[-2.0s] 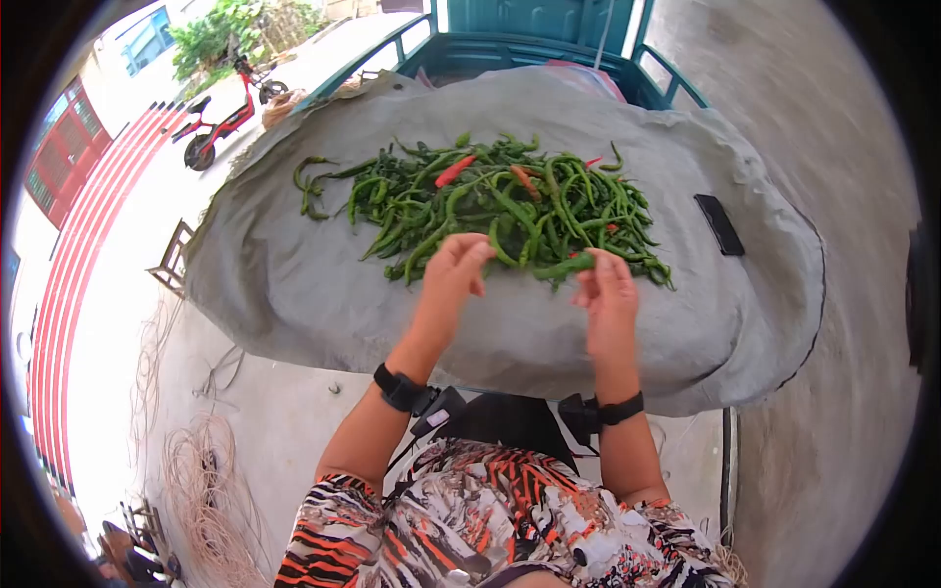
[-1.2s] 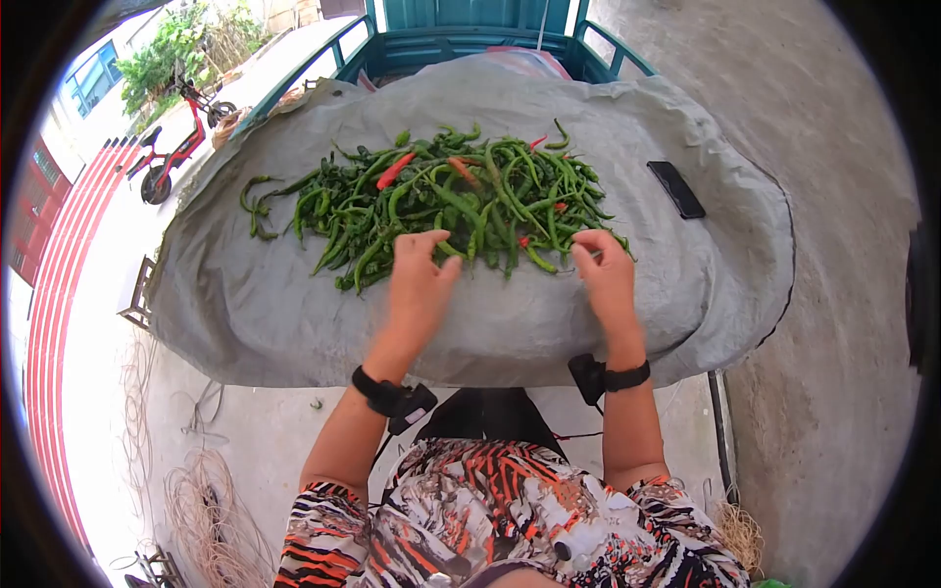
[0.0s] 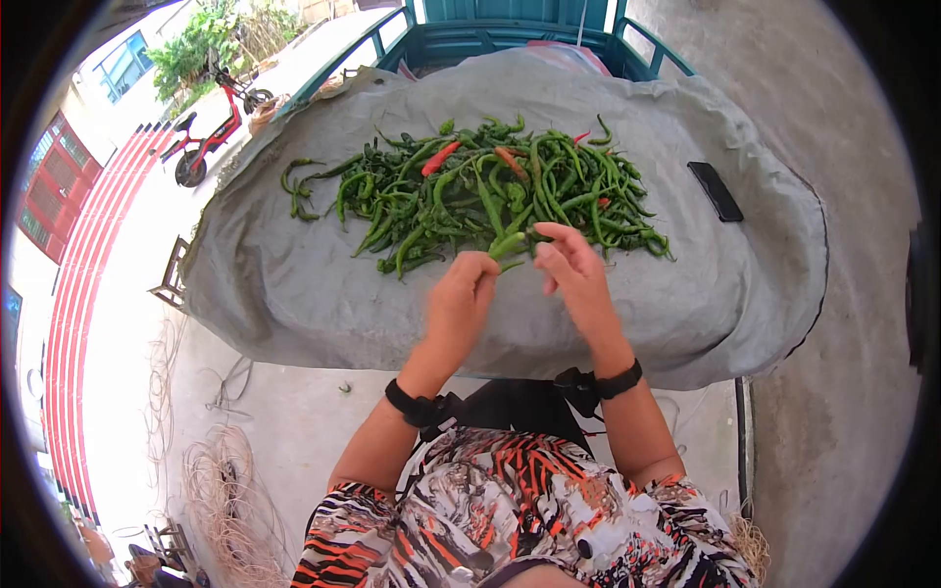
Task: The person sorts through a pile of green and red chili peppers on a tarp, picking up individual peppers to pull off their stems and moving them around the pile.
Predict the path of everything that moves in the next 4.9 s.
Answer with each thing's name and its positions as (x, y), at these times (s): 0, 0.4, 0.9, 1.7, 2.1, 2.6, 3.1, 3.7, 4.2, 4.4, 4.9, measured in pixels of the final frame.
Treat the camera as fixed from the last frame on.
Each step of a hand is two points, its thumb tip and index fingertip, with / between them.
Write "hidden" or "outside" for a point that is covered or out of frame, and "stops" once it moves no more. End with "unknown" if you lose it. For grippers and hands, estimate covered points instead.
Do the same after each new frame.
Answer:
stubby light green chili: (507, 245) (451, 198) hidden hidden hidden hidden hidden hidden hidden hidden hidden
long straight green chili: (490, 207) (490, 207) (486, 229) (511, 262) (413, 221) stops
long light green chili: hidden hidden hidden (515, 228) (515, 228) (513, 227) (481, 239) (407, 183) stops
small dark green chili: hidden hidden hidden hidden hidden hidden hidden hidden (498, 252) (517, 250) (513, 240)
left hand: (491, 275)/(491, 270) (439, 240)/(439, 226) (474, 239)/(467, 230) (503, 282)/(499, 252) (495, 242)/(483, 208) (495, 257)/(489, 241) (512, 252)/(510, 243) (481, 242)/(497, 214) (477, 256)/(489, 242) (497, 257)/(506, 241) (507, 247)/(498, 237)
right hand: (544, 244)/(535, 234) (536, 249)/(535, 239) (504, 269)/(507, 250) (563, 247)/(545, 249) (558, 255)/(549, 251) (551, 259)/(544, 258) (535, 280)/(527, 293) (546, 275)/(533, 277) (547, 274)/(535, 274) (551, 261)/(542, 259) (553, 267)/(544, 261)

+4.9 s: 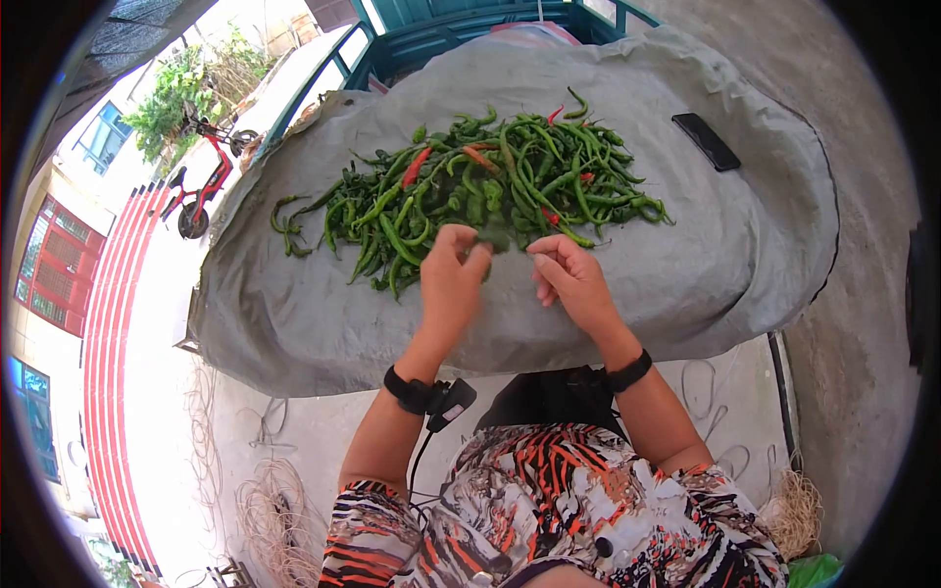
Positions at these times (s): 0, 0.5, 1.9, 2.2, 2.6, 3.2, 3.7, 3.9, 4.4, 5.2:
thick dark green chili: hidden hidden (520, 218) (514, 216) (527, 231) (461, 222) hidden hidden hidden hidden
long hooked green chili: hidden hidden hidden hidden hidden hidden (477, 226) (446, 223) (425, 199) hidden
left hand: (489, 248)/(479, 239) (501, 244)/(497, 241) (530, 226)/(507, 220) (503, 224)/(483, 213) (516, 248)/(510, 223) (460, 241)/(445, 219) (508, 229)/(510, 221) (477, 216)/(475, 207) (487, 240)/(470, 216) (500, 252)/(483, 237)
right hand: (540, 258)/(531, 254) (525, 274)/(524, 272) (557, 250)/(545, 241) (557, 249)/(546, 239) (553, 247)/(551, 228) (568, 241)/(555, 235) (556, 272)/(538, 275) (558, 264)/(545, 265) (542, 259)/(532, 252) (512, 200)/(507, 206)

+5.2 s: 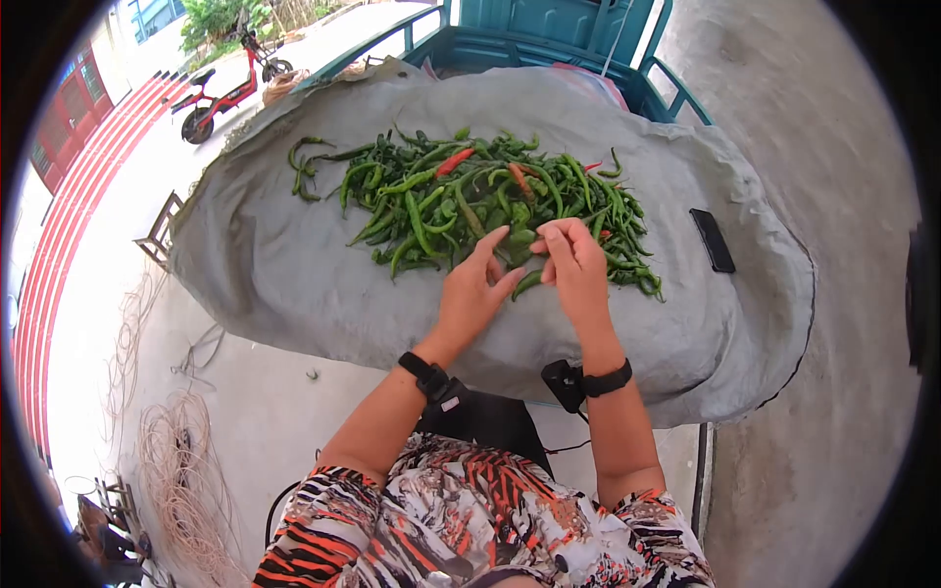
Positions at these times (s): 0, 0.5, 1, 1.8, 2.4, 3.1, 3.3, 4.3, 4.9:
short curved green chili: (526, 282) (526, 282) (526, 282) (530, 280) (521, 254) (520, 279) stops
long arched green chili: hidden hidden hidden hidden hidden hidden hidden (533, 231) (561, 247)
left hand: (514, 270)/(503, 251) (491, 251)/(479, 259) (499, 259)/(487, 243) (508, 264)/(503, 251) (521, 274)/(515, 256) (505, 265)/(515, 243) (509, 274)/(514, 242) (510, 258)/(487, 275) (506, 263)/(499, 243)
right hand: (550, 229)/(540, 232) (520, 270)/(511, 254) (542, 238)/(546, 229) (558, 271)/(549, 258) (541, 274)/(536, 252) (571, 258)/(573, 237) (585, 247)/(591, 229) (559, 260)/(568, 232) (575, 285)/(575, 262)

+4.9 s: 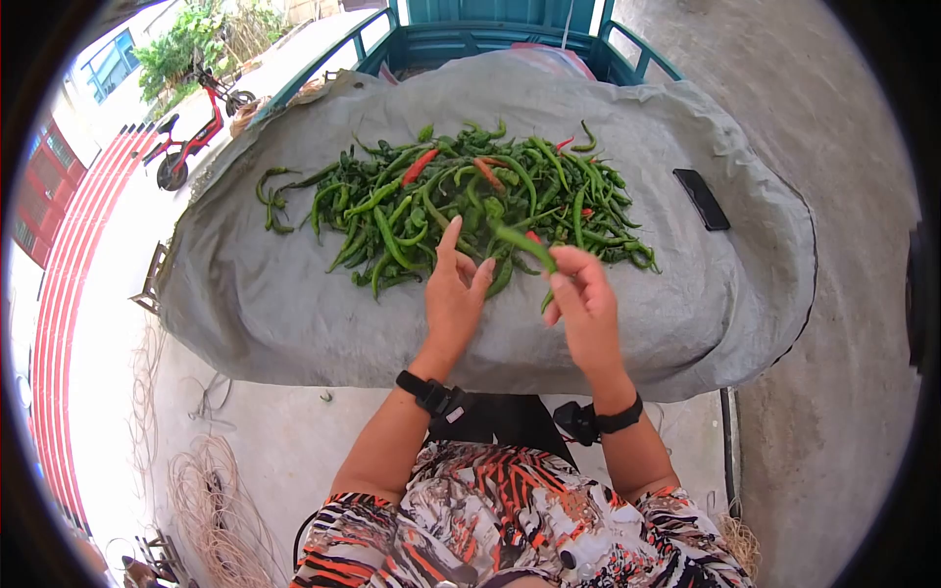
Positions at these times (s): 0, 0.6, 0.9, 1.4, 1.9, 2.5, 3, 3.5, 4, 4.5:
curved light green chili: hidden hidden hidden hidden hidden hidden (585, 212) (515, 246) (471, 215) hidden
left hand: (485, 264)/(475, 244) (489, 264)/(486, 256) (491, 260)/(488, 248) (480, 255)/(476, 244) (462, 252)/(465, 254) (499, 276)/(495, 262) (504, 275)/(495, 257) (493, 266)/(489, 281) (448, 248)/(464, 266) (353, 212)/(357, 212)
right hand: (558, 276)/(556, 252) (574, 265)/(571, 245) (578, 243)/(588, 216) (557, 269)/(557, 242) (584, 275)/(573, 256) (575, 237)/(567, 229) (610, 216)/(600, 208) (547, 262)/(541, 256) (551, 279)/(544, 271) (555, 280)/(547, 272)

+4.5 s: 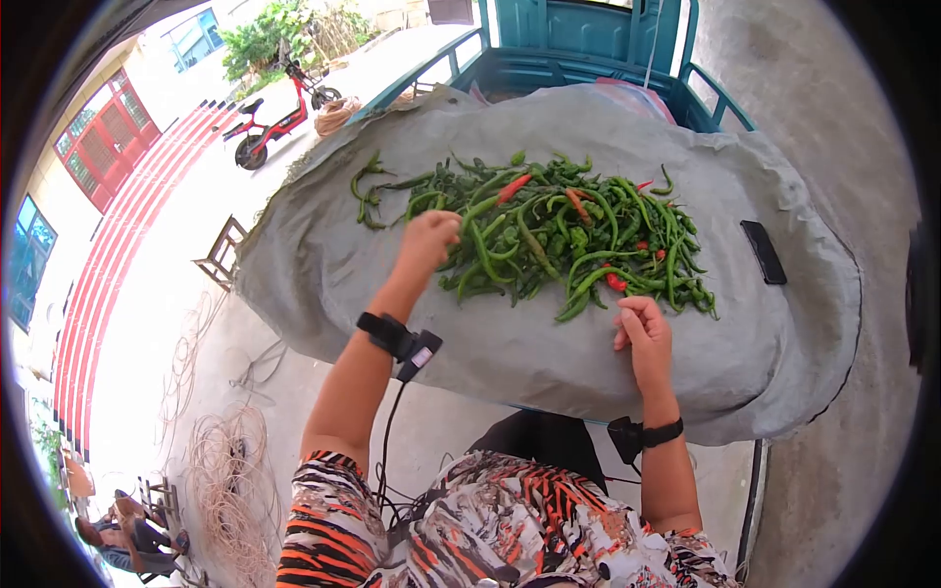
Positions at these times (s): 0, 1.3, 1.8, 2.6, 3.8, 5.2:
short red chili pepper: (615, 282) (615, 282) (615, 282) (621, 272) (655, 254) (648, 259)
left hand: (451, 220)/(453, 221) (629, 308)/(644, 298) (616, 298)/(620, 267) (610, 289)/(606, 276) (623, 299)/(623, 275) (613, 292)/(619, 282)
right hand: (626, 310)/(620, 303) (664, 308)/(663, 298) (681, 311)/(672, 306) (654, 276)/(647, 270) (668, 272)/(667, 262) (674, 294)/(687, 272)

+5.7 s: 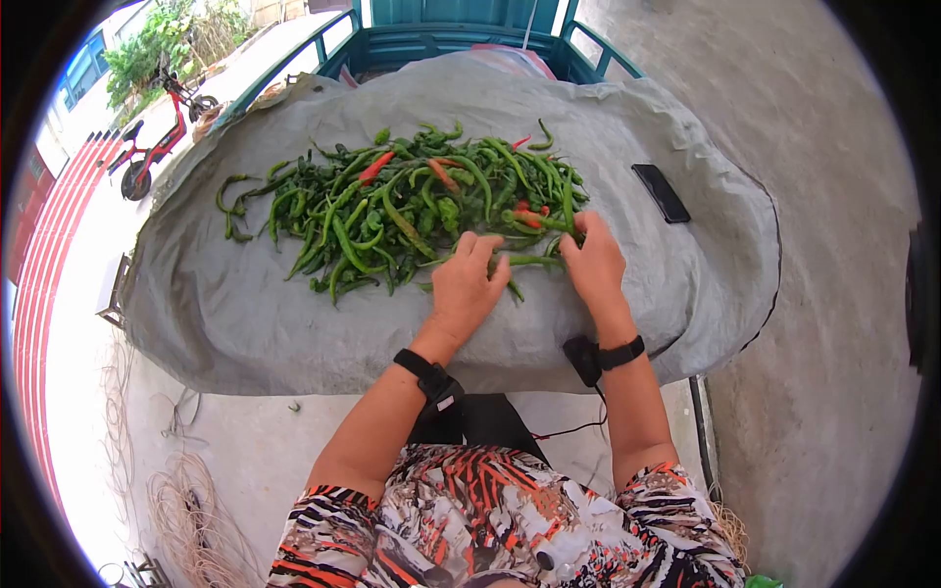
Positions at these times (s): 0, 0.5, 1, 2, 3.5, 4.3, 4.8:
short red chili pepper: (528, 218) (528, 218) (528, 218) (528, 218) hidden (556, 237) hidden
thick green chili: (556, 223) (519, 238) (588, 194) hidden hidden hidden hidden
left hand: (501, 259)/(498, 241) (502, 252)/(493, 242) (474, 245)/(449, 211) (478, 256)/(482, 235) (506, 258)/(501, 235) (522, 283)/(516, 263) (513, 267)/(511, 220)
right hand: (564, 239)/(573, 223) (530, 267)/(531, 248) (584, 223)/(571, 217) (561, 258)/(556, 245) (564, 209)/(551, 210) (547, 214)/(551, 202) (544, 219)/(542, 199)

